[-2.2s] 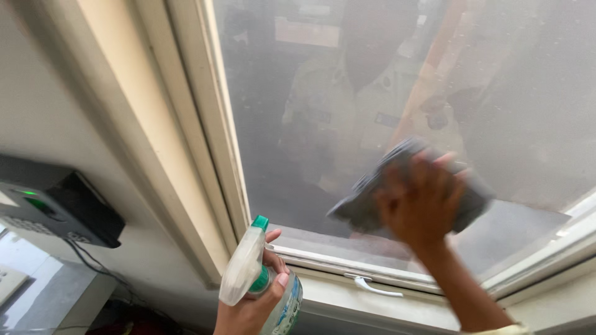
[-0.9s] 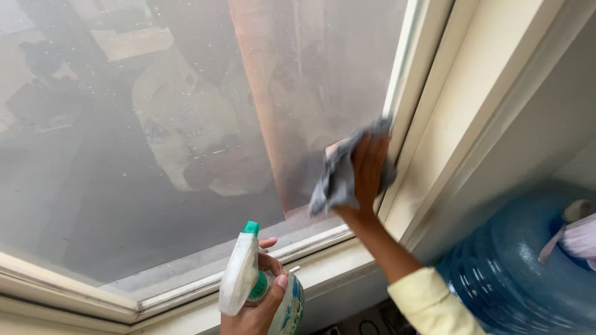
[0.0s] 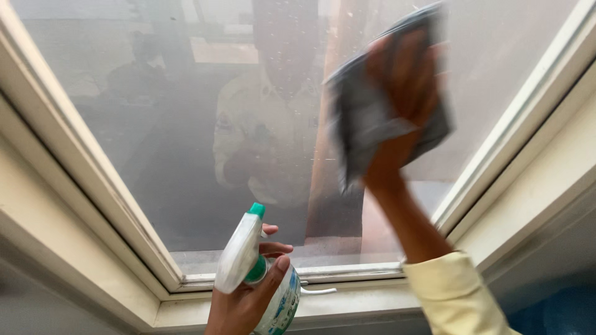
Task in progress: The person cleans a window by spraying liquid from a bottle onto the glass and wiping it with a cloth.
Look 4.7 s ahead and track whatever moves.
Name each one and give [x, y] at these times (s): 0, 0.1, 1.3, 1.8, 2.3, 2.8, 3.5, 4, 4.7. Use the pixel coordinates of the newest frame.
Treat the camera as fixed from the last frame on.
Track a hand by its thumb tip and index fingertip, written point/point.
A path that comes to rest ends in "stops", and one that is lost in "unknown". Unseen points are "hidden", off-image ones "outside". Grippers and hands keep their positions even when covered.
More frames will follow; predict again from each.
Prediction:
clear spray bottle with green nozzle: [261, 277] [252, 280] [258, 263] [248, 279] [194, 307] [161, 325] [120, 328] [86, 334] outside
gray cleaning cloth: [389, 95] [324, 164] [294, 164] [378, 139] [332, 178] [262, 221] [230, 225] [114, 183] [162, 180]
left hand: [284, 259]/[271, 227] [275, 260]/[263, 227] [285, 246]/[266, 216] [270, 254]/[256, 232] [217, 279]/[204, 254] [187, 298]/[179, 269] [144, 304]/[141, 271] [113, 312]/[116, 277] [104, 319]/[110, 286]
right hand: [349, 114]/[380, 73] [300, 167]/[301, 134] [278, 174]/[279, 145] [333, 149]/[366, 112] [311, 177]/[317, 145] [237, 224]/[219, 208] [209, 232]/[190, 209] [95, 200]/[66, 170] [141, 204]/[119, 174]

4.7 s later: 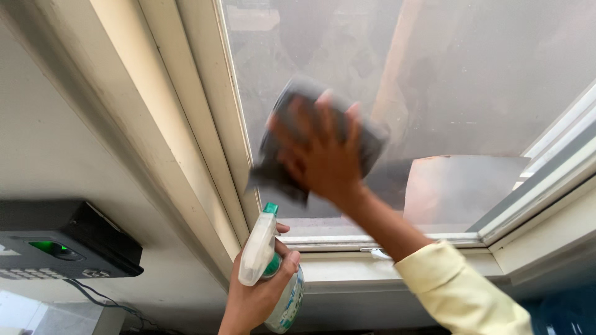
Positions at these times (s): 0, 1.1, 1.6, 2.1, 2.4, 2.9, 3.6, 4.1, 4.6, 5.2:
clear spray bottle with green nozzle: [274, 271] [391, 286] [408, 316] [356, 327] [300, 333] [269, 320] [347, 313] [399, 285] [396, 265] [347, 237]
gray cleaning cloth: [317, 141] [485, 120] [417, 191] [390, 169] [388, 155] [326, 183] [376, 203] [434, 92] [519, 28] [446, 36]
left hand: [297, 255]/[288, 230] [418, 269]/[397, 240] [434, 296]/[409, 262] [387, 309]/[368, 274] [332, 315]/[318, 278] [298, 306]/[289, 269] [374, 298]/[356, 263] [423, 270]/[402, 241] [421, 246]/[402, 221] [372, 224]/[358, 199]
right hand: [290, 162]/[285, 133] [436, 135]/[449, 97] [381, 201]/[369, 181] [358, 178]/[353, 149] [354, 166]/[353, 128] [294, 190]/[281, 165] [340, 206]/[334, 182] [396, 112]/[412, 67] [482, 6]/outside [422, 27]/outside

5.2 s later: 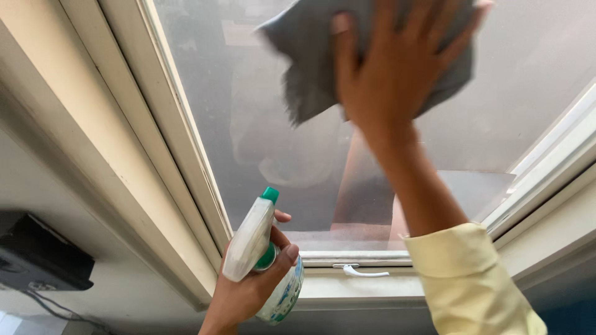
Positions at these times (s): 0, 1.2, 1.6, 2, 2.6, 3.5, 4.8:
clear spray bottle with green nozzle: [268, 260] [362, 224] [382, 208] [372, 195] [370, 145] [406, 143] [193, 222]
gray cleaning cloth: [372, 48] [412, 130] [424, 145] [485, 95] [494, 79] [448, 155] outside
left hand: [296, 246]/[287, 218] [403, 200]/[385, 160] [433, 174]/[413, 134] [438, 156]/[422, 123] [435, 112]/[420, 87] [456, 111]/[441, 89] [214, 185]/[203, 151]
right hand: [346, 38]/outside [364, 139]/[375, 96] [376, 148]/[389, 105] [442, 89]/[480, 32] [446, 81]/[481, 18] [415, 147]/[447, 108] [212, 14]/outside

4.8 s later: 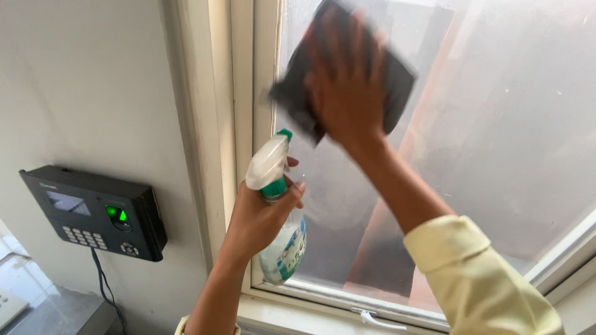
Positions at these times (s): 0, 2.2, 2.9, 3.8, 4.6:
clear spray bottle with green nozzle: [278, 208] [368, 217] [401, 192] [379, 183] [298, 193]
gray cleaning cloth: [345, 74] [590, 130] [460, 181] outside [513, 35]
left hand: [300, 187]/[294, 166] [394, 207]/[390, 185] [424, 179]/[415, 156] [403, 172]/[392, 149] [327, 177]/[315, 154]
right hand: [315, 88]/[320, 47] [535, 77]/[595, 40] [424, 175]/[437, 145] [569, 127]/outside [486, 15]/outside

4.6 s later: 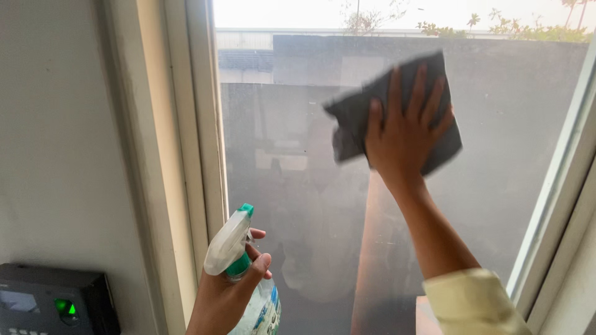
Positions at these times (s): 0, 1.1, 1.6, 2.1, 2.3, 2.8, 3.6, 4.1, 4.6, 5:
clear spray bottle with green nozzle: [246, 276] [265, 280] [324, 280] [347, 275] [358, 279] [376, 286] [354, 285] [291, 277] [232, 221] [202, 240]
gray cleaning cloth: [397, 114] [345, 141] [508, 126] [411, 197] [498, 141] [487, 191] [511, 128] [433, 181] [327, 231] [382, 121]
left hand: [271, 255]/[261, 233] [287, 261]/[281, 240] [346, 264]/[338, 240] [368, 260]/[358, 238] [380, 265]/[370, 244] [402, 273]/[391, 250] [378, 271]/[369, 249] [310, 261]/[304, 241] [255, 203]/[249, 182] [223, 215]/[221, 196]
right hand: [373, 103]/[393, 70] [316, 150]/[318, 117] [455, 115]/[487, 86] [379, 199]/[392, 165] [472, 131]/[509, 103] [451, 192]/[477, 156] [477, 117]/[512, 86] [402, 186]/[421, 152] [296, 243]/[292, 212] [344, 129]/[361, 92]

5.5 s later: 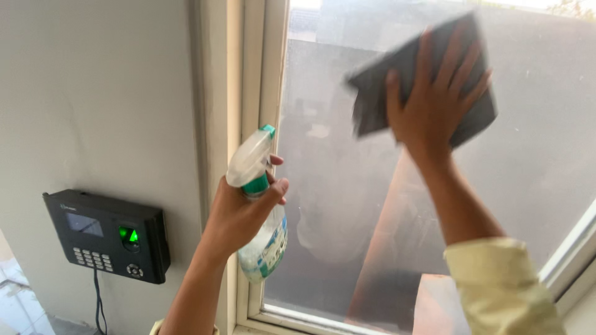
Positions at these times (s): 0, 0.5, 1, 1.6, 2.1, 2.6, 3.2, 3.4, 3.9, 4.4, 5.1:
clear spray bottle with green nozzle: [260, 204] [262, 209] [267, 214] [309, 215] [358, 229] [408, 240] [422, 243] [416, 244] [407, 244] [394, 244] [332, 227]
gray cleaning cloth: [424, 86] [385, 110] [332, 116] [559, 85] [454, 172] [463, 179] [521, 146] [541, 188] [563, 152] [525, 115] [429, 124]
left hand: [285, 182]/[282, 165] [286, 190]/[283, 171] [288, 196]/[284, 174] [330, 199]/[326, 181] [379, 212]/[370, 193] [430, 226]/[417, 206] [445, 229]/[431, 211] [439, 232]/[427, 214] [430, 232]/[418, 213] [417, 232]/[407, 213] [355, 210]/[348, 196]
right hand: [391, 73]/[429, 34] [349, 115]/[358, 75] [297, 121]/[288, 85] [464, 65]/[501, 26] [414, 177]/[427, 144] [425, 175]/[444, 144] [467, 155]/[493, 120] [492, 188]/[526, 155] [534, 140]/[594, 121] [491, 103]/[530, 75] [389, 127]/[411, 89]

